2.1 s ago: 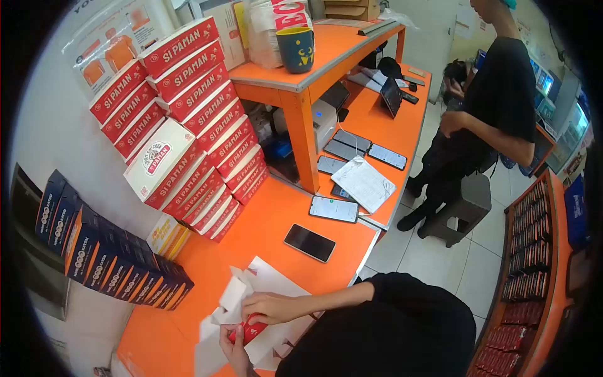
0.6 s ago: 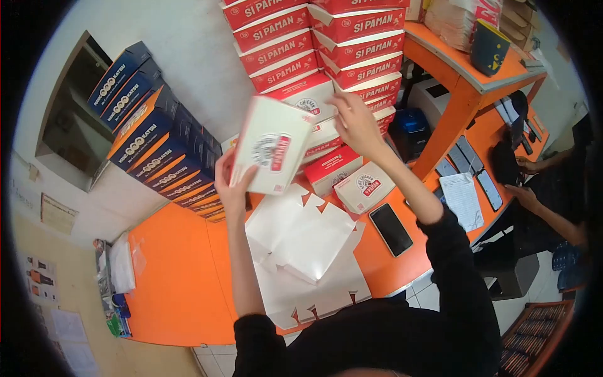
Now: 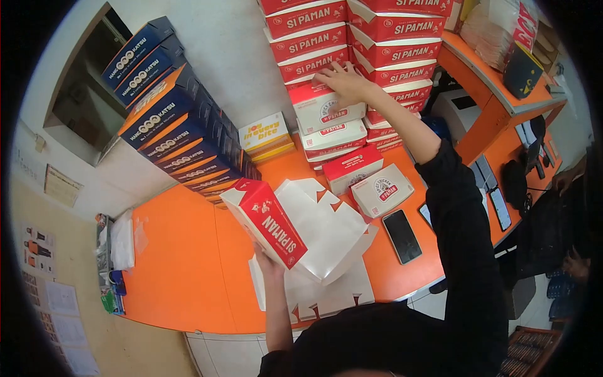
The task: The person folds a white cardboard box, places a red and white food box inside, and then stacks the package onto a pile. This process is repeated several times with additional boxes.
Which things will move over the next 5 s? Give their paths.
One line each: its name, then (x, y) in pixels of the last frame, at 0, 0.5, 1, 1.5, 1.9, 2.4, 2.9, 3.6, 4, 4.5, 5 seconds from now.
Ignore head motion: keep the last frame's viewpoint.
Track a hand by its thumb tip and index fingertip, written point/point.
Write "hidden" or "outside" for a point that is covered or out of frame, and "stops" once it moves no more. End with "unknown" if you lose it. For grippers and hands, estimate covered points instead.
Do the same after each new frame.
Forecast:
red and white Si Paman food box: (267, 224) (278, 222) (303, 124) (330, 101) (331, 94) (335, 114) stops
red and white Si Paman food box: (316, 104) (337, 128) (355, 106) (338, 129) stops
red and white Si Paman food box: (353, 169) (353, 169) (353, 169) (353, 169) (350, 169) (327, 159) (323, 76) (325, 93) stops
red and white Si Paman food box: (382, 190) (382, 190) (382, 190) (382, 190) (382, 190) (382, 190) (382, 190) (338, 167) (316, 54) stops
left hand: (251, 245)/(263, 227) (260, 240)/(274, 224) (260, 139)/(265, 133) (330, 127)/(310, 97) (327, 117)/(306, 90) (273, 121)/(248, 117) (328, 125)/(314, 94) (273, 128)/(254, 115) (342, 162)/(358, 144) (345, 159)/(336, 139) (336, 153)/(305, 146)
right hand: (335, 113)/(316, 81) (353, 126)/(358, 129) (340, 118)/(338, 118) (344, 133)/(341, 126) (350, 185)/(332, 164) (334, 171)/(335, 130) (347, 108)/(375, 92) (358, 205)/(320, 138) (311, 61)/(294, 50) (319, 62)/(306, 45) (313, 66)/(300, 51)

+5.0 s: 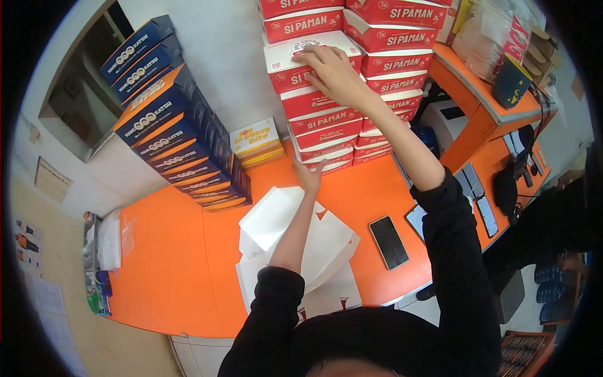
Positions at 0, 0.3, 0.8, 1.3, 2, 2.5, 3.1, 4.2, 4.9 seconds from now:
red and white foldable cardboard box: (307, 238) (307, 238) (307, 238) (307, 238) (296, 242) (308, 227) (328, 256) (363, 261) (319, 275)
left hand: (325, 159)/(295, 151) (326, 154)/(296, 152) (428, 235)/(409, 224) outside (290, 275)/(277, 276) (304, 289)/(284, 276) (314, 289)/(299, 277) (337, 293)/(303, 269) (307, 291)/(288, 286)
right hand: (308, 73)/(297, 57) (307, 75)/(298, 61) (305, 44)/(310, 43) outside unknown

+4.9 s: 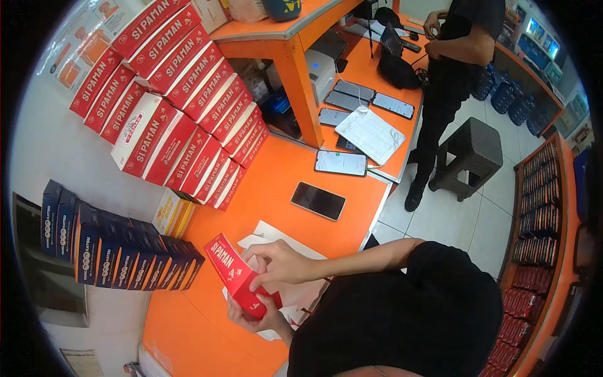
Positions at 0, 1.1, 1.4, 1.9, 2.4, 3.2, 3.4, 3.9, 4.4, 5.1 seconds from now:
red and white foldable cardboard box: (243, 275) (270, 262) (262, 272) (275, 285) (277, 281) (277, 282) (278, 282) (279, 278) (264, 278) (122, 124)
left hand: (256, 293)/(236, 299) (286, 289)/(265, 282) (291, 286)/(266, 281) (241, 297)/(238, 287) (250, 306)/(244, 297) (274, 303)/(255, 299) (280, 308)/(261, 300) (283, 306)/(277, 296) (272, 315)/(273, 304) (225, 227)/(206, 211)
right hand: (253, 287)/(249, 266) (272, 251)/(273, 245) (268, 277)/(264, 272) (263, 258)/(267, 250) (282, 252)/(265, 248) (294, 275)/(274, 258) (302, 283)/(277, 261) (306, 278)/(283, 265) (292, 280)/(247, 281) (120, 131)/(101, 128)

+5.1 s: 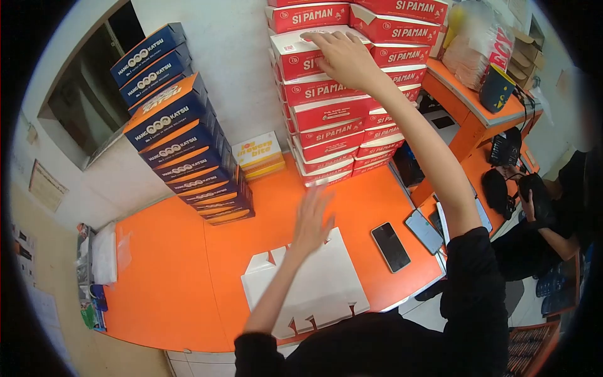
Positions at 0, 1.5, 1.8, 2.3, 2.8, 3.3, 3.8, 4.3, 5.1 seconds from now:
red and white foldable cardboard box: (309, 283) (309, 283) (309, 283) (309, 283) (315, 281) (317, 275) (312, 258) (319, 268) (355, 274)
left hand: (332, 216)/(331, 192) (317, 92)/(289, 84) (324, 83)/(279, 63) (350, 229)/(346, 208) (334, 318)/(337, 308) (311, 288)/(309, 285) (297, 295)/(277, 294) (326, 298)/(306, 279) (351, 302)/(329, 278)
right hand: (320, 56)/(306, 35) (341, 66)/(318, 41) (346, 74)/(328, 36) (353, 113)/(355, 69) (362, 307)/(362, 304) (353, 291)/(351, 286) (321, 297)/(324, 289) (309, 297)/(315, 258) (347, 298)/(335, 284)

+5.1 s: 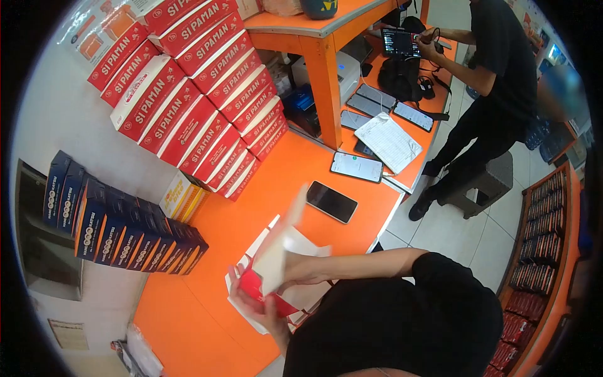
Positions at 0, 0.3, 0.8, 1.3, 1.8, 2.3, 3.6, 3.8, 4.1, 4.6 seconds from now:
red and white foldable cardboard box: (271, 259) (228, 251) (283, 237) (240, 274) (275, 265) (268, 266) (289, 270) (292, 269) (289, 265) (168, 207)
left hand: (276, 288)/(241, 277) (213, 303)/(205, 284) (281, 278)/(246, 278) (262, 290)/(232, 298) (294, 281)/(265, 272) (296, 279)/(279, 282) (278, 290)/(262, 282) (293, 294)/(271, 285) (291, 293)/(283, 284) (276, 293)/(277, 287)
right hand: (262, 288)/(253, 279) (295, 274)/(289, 263) (260, 276)/(259, 268) (259, 287)/(250, 265) (270, 264)/(266, 256) (280, 274)/(276, 269) (308, 259)/(293, 242) (316, 269)/(296, 252) (318, 268)/(301, 255) (206, 208)/(152, 200)

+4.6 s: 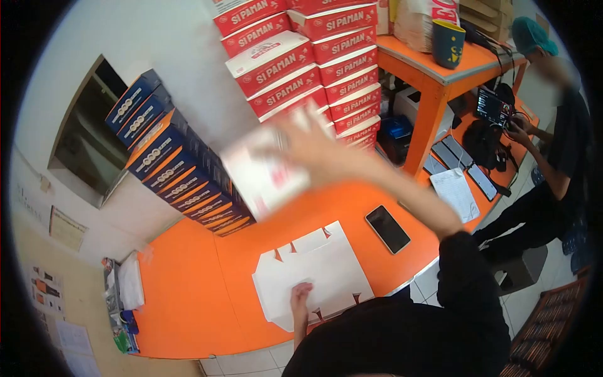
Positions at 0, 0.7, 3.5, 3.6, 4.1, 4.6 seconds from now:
red and white foldable cardboard box: (273, 168) (253, 40) (275, 39) stops
red and white Si Paman food box: (330, 3) (330, 3) (279, 289) (291, 274) (357, 0) (344, 17)
left hand: (305, 289)/(307, 284) (269, 199)/(252, 177) outside outside outside outside
right hand: (301, 185)/(256, 154) (267, 35)/(253, 27) (313, 283)/(281, 274) (326, 274)/(290, 262) (380, 3)/outside outside

